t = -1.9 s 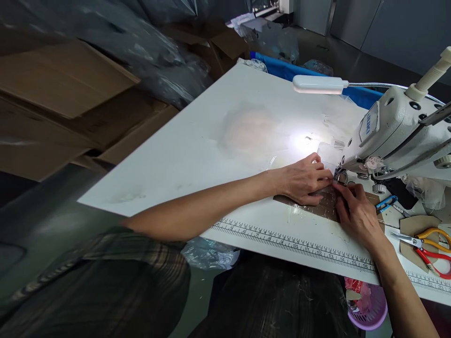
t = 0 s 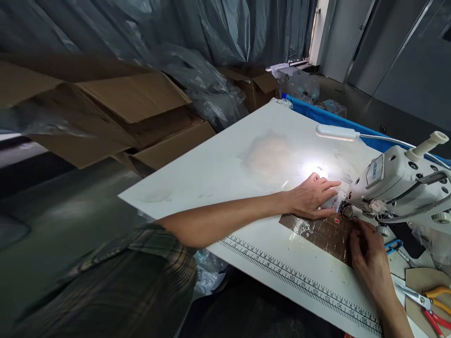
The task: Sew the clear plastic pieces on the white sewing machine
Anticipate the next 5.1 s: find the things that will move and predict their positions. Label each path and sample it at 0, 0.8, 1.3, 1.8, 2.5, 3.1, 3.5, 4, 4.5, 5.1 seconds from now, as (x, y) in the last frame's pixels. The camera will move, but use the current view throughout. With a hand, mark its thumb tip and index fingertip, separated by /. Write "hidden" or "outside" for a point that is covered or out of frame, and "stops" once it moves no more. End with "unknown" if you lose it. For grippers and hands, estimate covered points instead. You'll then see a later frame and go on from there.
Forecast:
clear plastic piece: hidden hidden hidden hidden (273, 178) (319, 232) (318, 225) (331, 234) (326, 223) (326, 218)
left hand: (334, 211)/(335, 195) (345, 155)/(347, 153) (336, 177)/(331, 174) (276, 154)/(280, 147) (278, 171)/(278, 173) (330, 246)/(327, 236) (318, 210)/(320, 210) (336, 246)/(327, 236) (327, 201)/(329, 200) (331, 195)/(336, 199)

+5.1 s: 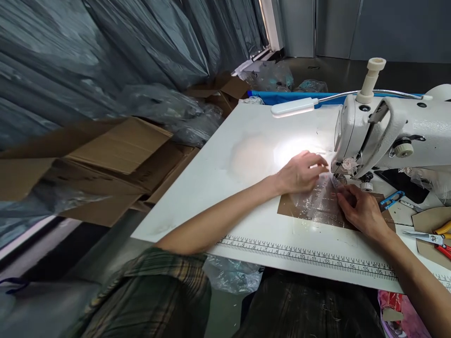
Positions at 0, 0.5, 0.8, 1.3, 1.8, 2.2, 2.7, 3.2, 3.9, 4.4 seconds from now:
left hand: (319, 171)/(327, 173) (325, 193)/(328, 183) (327, 200)/(330, 197) (322, 196)/(321, 198) (324, 196)/(323, 200) (325, 200)/(323, 202) (324, 201)/(322, 203) (324, 201)/(321, 205) (323, 189)/(321, 190) (324, 195)/(327, 188)
right hand: (337, 194)/(337, 194) (338, 200)/(334, 198) (330, 203)/(324, 200) (335, 195)/(324, 189) (337, 200)/(326, 193) (336, 200)/(325, 193) (339, 199)/(326, 192) (344, 201)/(332, 193) (339, 212)/(325, 203) (339, 212)/(326, 203)

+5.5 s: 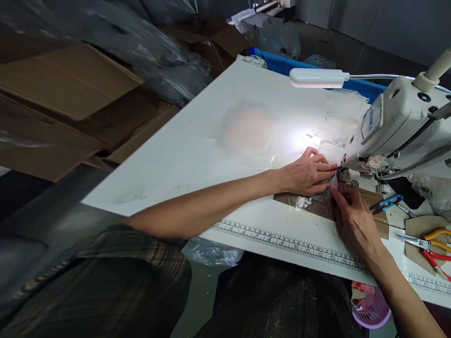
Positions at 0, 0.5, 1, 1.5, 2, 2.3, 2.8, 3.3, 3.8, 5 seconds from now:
clear plastic piece: (326, 183) (329, 178) (329, 175) (330, 173) (329, 175) (328, 174) (329, 170) (329, 168) stops
left hand: (330, 184)/(335, 178) (331, 185)/(335, 179) (332, 185)/(333, 180) (328, 197)/(328, 197) (328, 198)/(324, 198) (327, 198)/(325, 198) (323, 199)/(325, 196) (324, 199)/(328, 190) (325, 197)/(328, 186) (328, 193)/(338, 171)
right hand: (336, 202)/(328, 190) (341, 202)/(331, 189) (342, 200)/(332, 189) (341, 201)/(332, 189) (348, 192)/(336, 186) (342, 197)/(331, 188) (341, 195)/(333, 184) (340, 193)/(335, 180) (340, 195)/(334, 183) (356, 188)/(353, 185)

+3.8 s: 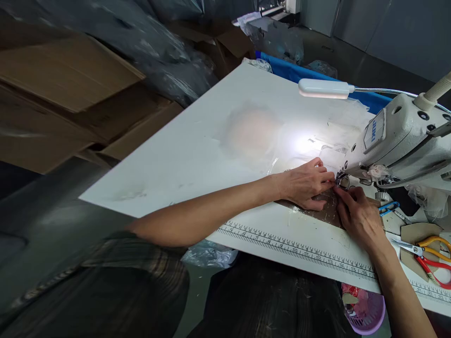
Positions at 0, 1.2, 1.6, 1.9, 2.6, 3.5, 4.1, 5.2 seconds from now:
clear plastic piece: hidden hidden hidden hidden hidden (257, 149) (313, 201) (308, 192)
left hand: (325, 201)/(328, 190) (328, 197)/(338, 176) (336, 171)/(338, 167) (344, 138)/(342, 140) (312, 145)/(314, 145) (258, 137)/(258, 144) (313, 185)/(312, 180) (295, 167)/(299, 161)
right hand: (340, 200)/(334, 188) (356, 194)/(352, 190) (350, 199)/(343, 191) (348, 200)/(342, 189) (347, 201)/(342, 190) (345, 201)/(342, 190) (347, 201)/(342, 190) (349, 200)/(346, 187)

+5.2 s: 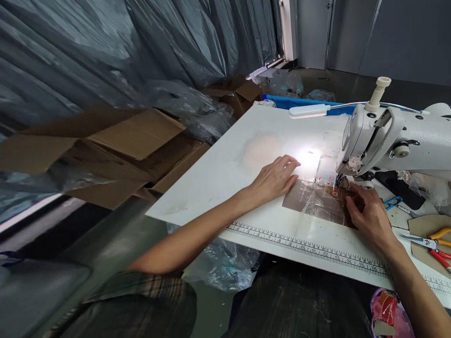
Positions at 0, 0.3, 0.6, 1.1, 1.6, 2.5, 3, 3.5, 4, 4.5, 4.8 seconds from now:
clear plastic piece: (310, 194) (321, 206) (321, 206) (320, 212) (320, 212) (325, 179) stops
left hand: (296, 174)/(299, 168) (326, 204)/(330, 209) (326, 200)/(325, 203) (326, 197)/(322, 200) (321, 192)/(318, 194) (320, 198)/(317, 205) (324, 200)/(324, 200) (322, 202)/(319, 205) (323, 203)/(321, 205) stops
right hand: (348, 197)/(345, 187) (346, 197)/(339, 192) (345, 199)/(336, 195) (333, 206)/(329, 207) (325, 208)/(329, 218) (340, 197)/(330, 189) (340, 211)/(327, 207) (337, 197)/(329, 188) (343, 200)/(330, 194) stops

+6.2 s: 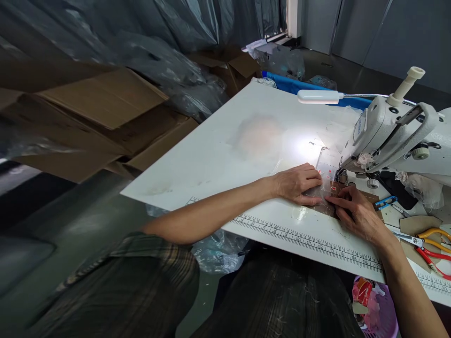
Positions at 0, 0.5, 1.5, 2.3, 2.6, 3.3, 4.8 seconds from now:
left hand: (320, 202)/(321, 189) (327, 192)/(327, 182) (330, 187)/(330, 179) (327, 190)/(330, 181) (328, 190)/(327, 186) (327, 191)/(323, 188) (329, 187)/(330, 182)

